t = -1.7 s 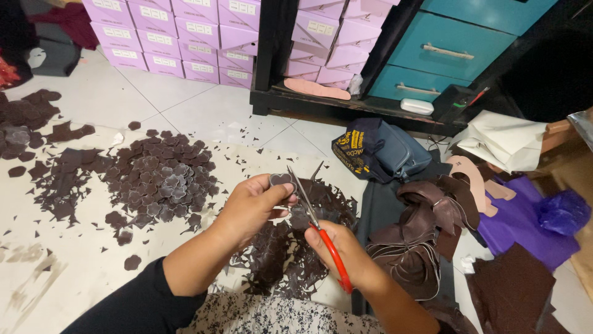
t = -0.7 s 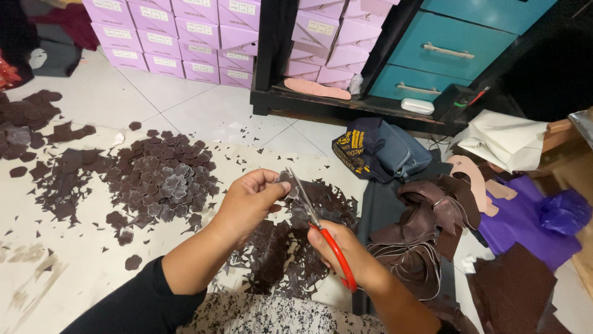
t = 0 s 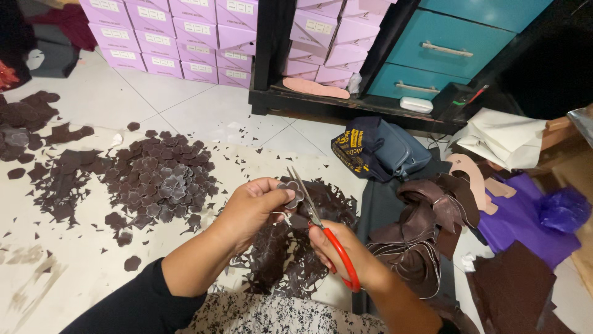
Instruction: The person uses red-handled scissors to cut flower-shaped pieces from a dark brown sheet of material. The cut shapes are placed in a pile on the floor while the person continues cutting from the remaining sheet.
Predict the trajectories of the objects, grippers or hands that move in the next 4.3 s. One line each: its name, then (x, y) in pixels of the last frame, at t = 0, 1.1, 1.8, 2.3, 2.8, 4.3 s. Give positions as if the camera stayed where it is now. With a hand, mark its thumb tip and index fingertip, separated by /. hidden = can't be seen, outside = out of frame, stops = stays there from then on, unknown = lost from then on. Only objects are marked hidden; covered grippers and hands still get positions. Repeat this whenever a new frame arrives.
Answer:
red-handled scissors: (324, 230) (324, 223) (351, 242) (350, 240) (348, 235) (338, 226)
small brown flower cutout: (290, 194) (286, 185) (204, 165) hidden hidden hidden
brown strip with flower outlines: (269, 250) (269, 250) (269, 250) (269, 250) (272, 246) (264, 229)
left hand: (290, 193)/(289, 196) (285, 183)/(288, 184) (216, 156)/(212, 148) (224, 186)/(215, 170) (277, 232)/(261, 214) (260, 231)/(258, 226)
right hand: (314, 228)/(316, 247) (315, 220)/(318, 245) (332, 253)/(351, 252) (331, 253)/(355, 249) (331, 247)/(364, 250) (320, 236)/(349, 237)

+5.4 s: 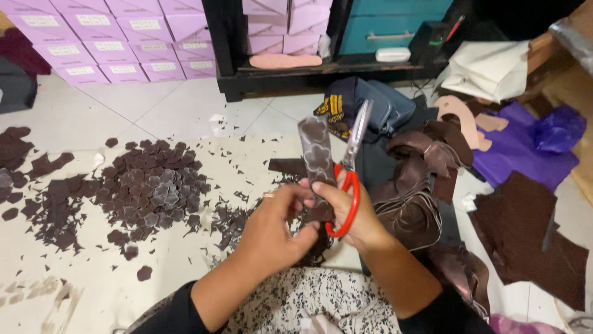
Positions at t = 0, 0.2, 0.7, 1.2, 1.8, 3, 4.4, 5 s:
red-handled scissors: (348, 174) (345, 178) (331, 183) (333, 183) (303, 211) (314, 201) (314, 205) (315, 210)
brown strip with flower outlines: (318, 167) (304, 176) (265, 172) (260, 171) (229, 164) (241, 154) (238, 145) (235, 146)
left hand: (311, 222)/(305, 196) (299, 189)/(305, 183) (282, 187)/(285, 188) (283, 188)/(285, 191) (270, 175)/(265, 180) (280, 163)/(277, 165) (276, 166)/(273, 162) (271, 170)/(268, 161)
right hand: (317, 184)/(314, 169) (309, 195)/(303, 180) (306, 202)/(313, 192) (306, 201)/(315, 196) (282, 221)/(293, 225) (303, 201)/(302, 213) (302, 205)/(306, 221) (300, 208)/(311, 226)

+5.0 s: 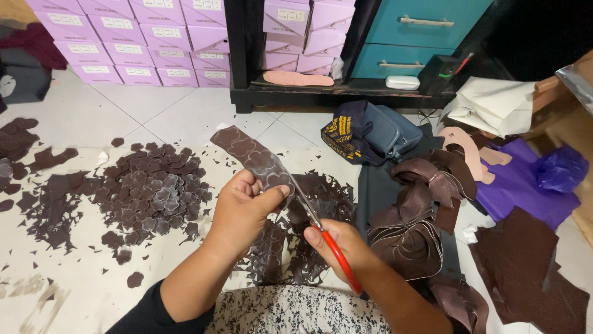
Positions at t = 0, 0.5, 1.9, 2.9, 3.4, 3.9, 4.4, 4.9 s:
brown strip with flower outlines: (254, 161) (262, 156) (272, 156) (257, 171) (262, 179) (261, 178) (262, 180) (264, 171)
left hand: (284, 188)/(282, 179) (285, 193)/(286, 174) (289, 193)/(282, 180) (289, 195)/(283, 187) (288, 195)/(280, 190) (288, 195)/(282, 191) (288, 193)/(281, 188) (283, 192)/(281, 180)

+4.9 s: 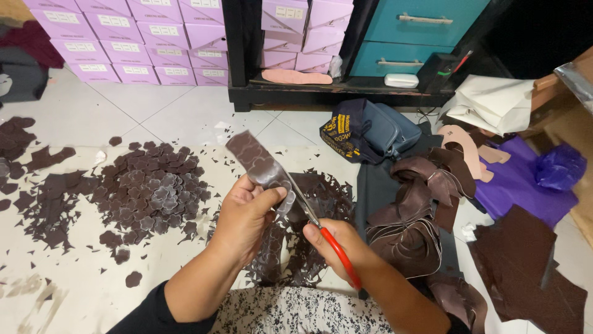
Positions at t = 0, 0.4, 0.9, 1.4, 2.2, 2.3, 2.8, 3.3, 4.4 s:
brown strip with flower outlines: (260, 168) (264, 164) (269, 162) (282, 161) (285, 164) (286, 162) (293, 168) (295, 178) (308, 180)
left hand: (280, 189)/(278, 176) (283, 191)/(282, 179) (282, 195)/(284, 177) (282, 190)/(284, 183) (278, 188)/(287, 195) (279, 187)/(288, 194) (281, 191)/(291, 199) (278, 193)/(286, 202) (288, 200)/(295, 206)
right hand: (309, 226)/(319, 248) (308, 233)/(307, 245) (310, 230)/(315, 250) (312, 228)/(316, 248) (303, 233)/(302, 245) (305, 231)/(306, 244) (311, 237)/(320, 247) (310, 237)/(318, 249) (309, 242)/(314, 248)

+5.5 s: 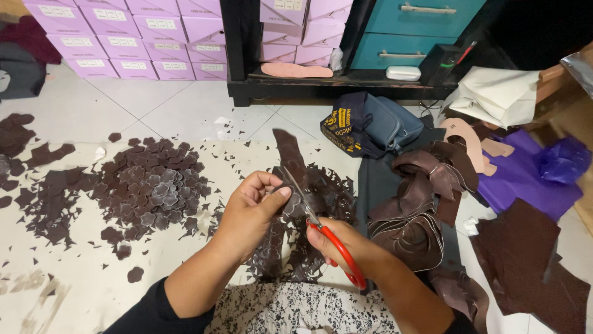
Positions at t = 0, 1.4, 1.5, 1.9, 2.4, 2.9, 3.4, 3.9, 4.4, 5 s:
brown strip with flower outlines: (292, 165) (291, 164) (292, 161) (289, 166) (301, 153) (285, 162) (282, 160) (277, 159) hidden hidden
left hand: (286, 191)/(284, 188) (284, 189)/(282, 189) (285, 188)/(282, 188) (282, 190)/(280, 187) (287, 180)/(287, 177) (285, 181)/(285, 185) (281, 181)/(281, 182) (281, 181)/(280, 181) (276, 179)/(277, 181) (282, 184)/(283, 187)
right hand: (313, 231)/(319, 246) (309, 229)/(316, 245) (309, 228)/(319, 243) (311, 231)/(322, 245) (298, 221)/(295, 235) (301, 223)/(298, 236) (303, 223)/(306, 240) (305, 222)/(299, 236) (299, 229)/(299, 244) (303, 223)/(309, 240)

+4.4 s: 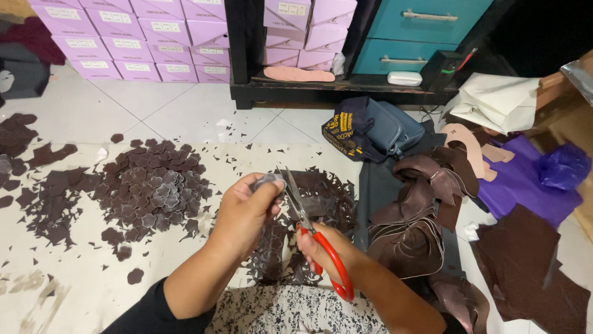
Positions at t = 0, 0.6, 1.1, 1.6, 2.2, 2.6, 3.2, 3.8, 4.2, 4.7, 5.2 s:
red-handled scissors: (312, 233) (317, 228) (318, 208) (325, 214) (320, 220) (322, 218) (322, 225) stops
small brown piece with one flower outline: (269, 183) (273, 187) (283, 159) (288, 165) (280, 170) (279, 170) (275, 175) (280, 179) (280, 177) (289, 184) (287, 184)
left hand: (279, 183)/(280, 186) (285, 189)/(286, 192) (290, 165)/(296, 165) (293, 172)/(300, 173) (288, 172)/(294, 174) (287, 171)/(294, 174) (283, 179)/(290, 181) (286, 184)/(294, 189) (284, 181)/(290, 184) (292, 184)/(289, 186) (290, 181)/(291, 182)
right hand: (302, 233)/(300, 248) (305, 227)/(310, 244) (308, 208)/(305, 222) (318, 212)/(316, 230) (310, 216)/(311, 235) (313, 217)/(317, 236) (309, 227)/(320, 241) (311, 231)/(317, 240) (315, 227)/(324, 244) (316, 227)/(308, 235) (313, 221)/(313, 245)

